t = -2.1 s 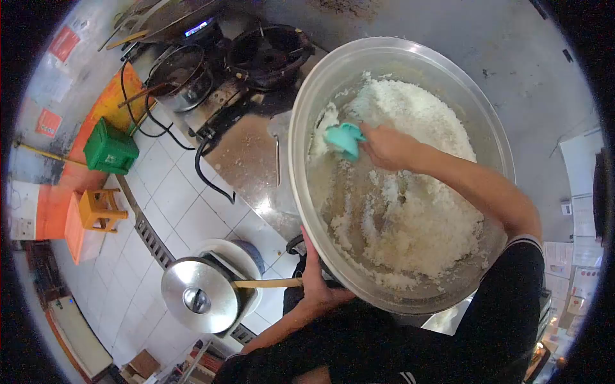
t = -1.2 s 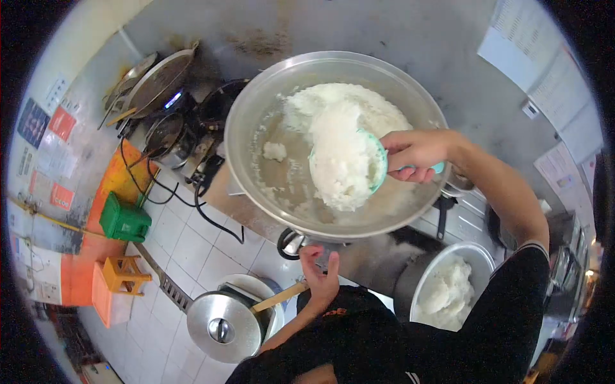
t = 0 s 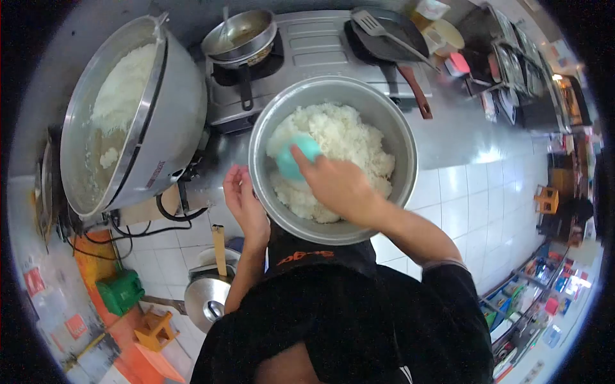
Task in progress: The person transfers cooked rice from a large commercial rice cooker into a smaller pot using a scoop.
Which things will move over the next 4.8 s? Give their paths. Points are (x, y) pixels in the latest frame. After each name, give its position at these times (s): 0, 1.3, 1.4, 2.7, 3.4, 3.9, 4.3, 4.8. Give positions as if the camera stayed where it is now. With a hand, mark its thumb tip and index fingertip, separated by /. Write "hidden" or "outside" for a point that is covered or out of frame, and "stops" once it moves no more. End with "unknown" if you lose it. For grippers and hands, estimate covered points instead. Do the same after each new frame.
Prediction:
teal plastic scoop: (297, 157) (303, 202) (314, 160) (384, 179) (296, 79) (187, 96) (148, 101) (90, 87)
large silver commercial rice cooker: (133, 117) (133, 117) (133, 117) (133, 117) (133, 117) (125, 120) (129, 118) (119, 125)
left hand: (240, 172)/(239, 165) (256, 187)/(254, 181) (255, 187)/(254, 180) (237, 190)/(239, 184) (121, 233)/(122, 225) (78, 213)/(81, 213) (80, 207)/(81, 211) (86, 230)/(90, 234)
right hand: (315, 172)/(302, 140) (329, 203)/(314, 182) (339, 174)/(327, 149) (410, 190)/(406, 168) (308, 116)/(308, 93) (192, 122)/(202, 113) (150, 131)/(158, 105) (89, 101)/(97, 82)

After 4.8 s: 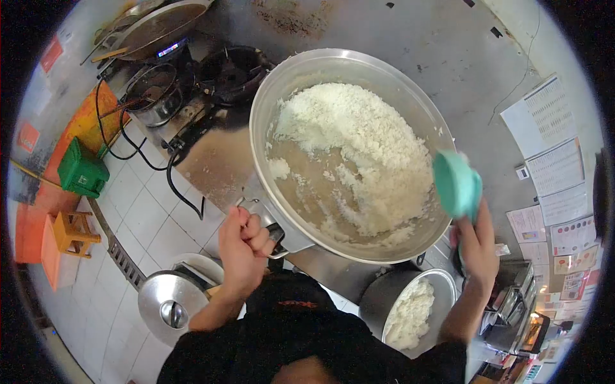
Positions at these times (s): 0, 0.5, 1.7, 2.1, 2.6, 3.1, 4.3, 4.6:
teal plastic scoop: (456, 185) (334, 96) (331, 196) (400, 178) (478, 326) (464, 321) (296, 153) (340, 205)
large silver commercial rice cooker: (352, 158) (343, 152) (350, 157) (357, 157) (383, 178) (392, 190) (343, 161) (350, 159)
left hand: (233, 205)/(242, 222) (239, 210)/(247, 223) (256, 212)/(247, 221) (253, 215)/(250, 223) (247, 215)/(243, 233) (249, 209)/(248, 232) (258, 211)/(254, 221) (258, 209)/(256, 220)
right hand: (461, 214)/(461, 197) (354, 102)/(357, 93) (353, 197)/(357, 193) (411, 199)/(415, 195) (469, 328)/(478, 317) (454, 334)/(460, 326) (323, 156)/(330, 160) (360, 207)/(368, 201)

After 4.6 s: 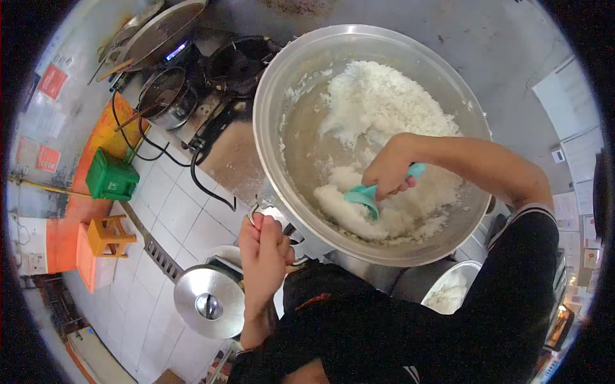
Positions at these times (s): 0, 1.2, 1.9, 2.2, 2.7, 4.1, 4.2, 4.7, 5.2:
teal plastic scoop: (362, 199) (487, 329) (465, 306) (450, 333) (451, 329) (480, 324) (496, 311) (397, 63) (384, 81)
left hand: (269, 215)/(267, 226) (218, 192)/(226, 185) (238, 243)/(245, 221) (232, 245)/(236, 220) (211, 236)/(223, 215) (237, 212)/(255, 205) (238, 205)/(261, 210) (252, 224)/(272, 242) (277, 231)/(285, 242)
right hand: (385, 200)/(393, 194) (485, 346)/(489, 339) (465, 320)/(469, 318) (458, 342)/(462, 334) (456, 339)/(461, 331) (476, 337)/(479, 324) (487, 329)/(489, 315) (423, 85)/(429, 81) (406, 89)/(406, 79)

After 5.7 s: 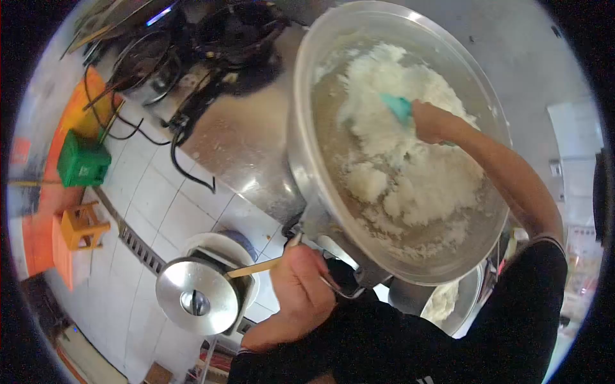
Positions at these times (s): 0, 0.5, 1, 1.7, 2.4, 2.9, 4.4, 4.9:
teal plastic scoop: (397, 108) (394, 182) (530, 284) (523, 281) (384, 81) (383, 207) (496, 305) (370, 84)
large silver commercial rice cooker: (398, 146) (403, 150) (434, 165) (437, 173) (398, 157) (407, 157) (470, 211) (417, 160)
left hand: (306, 249)/(321, 268) (296, 250)/(315, 271) (293, 252)/(305, 269) (293, 250)/(312, 262) (298, 253)/(324, 271) (298, 254)/(322, 268) (296, 255)/(313, 266) (299, 253)/(323, 266)
right hand: (428, 131)/(423, 117) (422, 207)/(421, 208) (510, 292)/(519, 272) (515, 299)/(528, 280) (415, 99)/(412, 87) (417, 213)/(410, 213) (495, 319)/(506, 302) (385, 89)/(391, 81)

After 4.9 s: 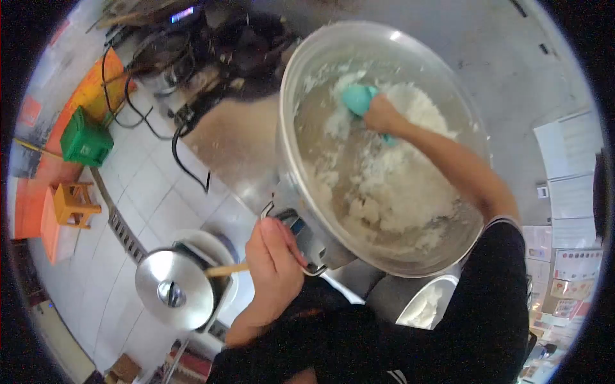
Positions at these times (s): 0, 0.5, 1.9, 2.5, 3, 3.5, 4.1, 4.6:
teal plastic scoop: (358, 99) (350, 204) (443, 346) (429, 332) (421, 347) (432, 330) (432, 340) (435, 342)
large silver commercial rice cooker: (383, 151) (380, 146) (422, 202) (456, 281) stops
left hand: (266, 215)/(288, 236) (271, 217)/(288, 239) (242, 206)/(246, 196) (332, 285)/(332, 268) (397, 315)/(395, 308) (400, 314)/(396, 309) stops
right hand: (372, 104)/(378, 97) (378, 206)/(382, 207) (434, 356)/(440, 353) (429, 342)/(441, 331) (423, 357)/(432, 343) (434, 342)/(439, 325) (438, 348)/(441, 334) (435, 355)/(443, 339)

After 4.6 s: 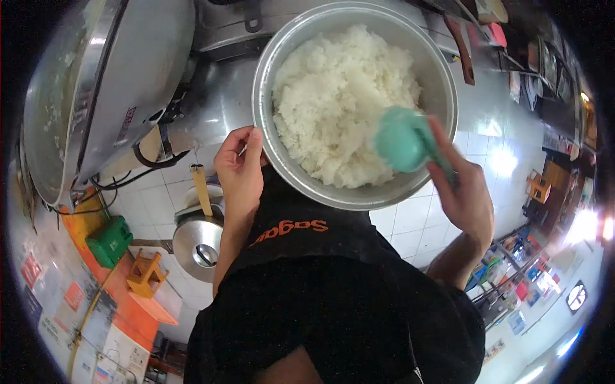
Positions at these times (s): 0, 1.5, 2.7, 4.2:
teal plastic scoop: (405, 140) hidden (108, 87) hidden
large silver commercial rice cooker: (106, 94) hidden (24, 212) (49, 117)
left hand: (256, 132)/(260, 129) (64, 218)/(72, 216) (64, 212)/(73, 212) (60, 218)/(67, 217)

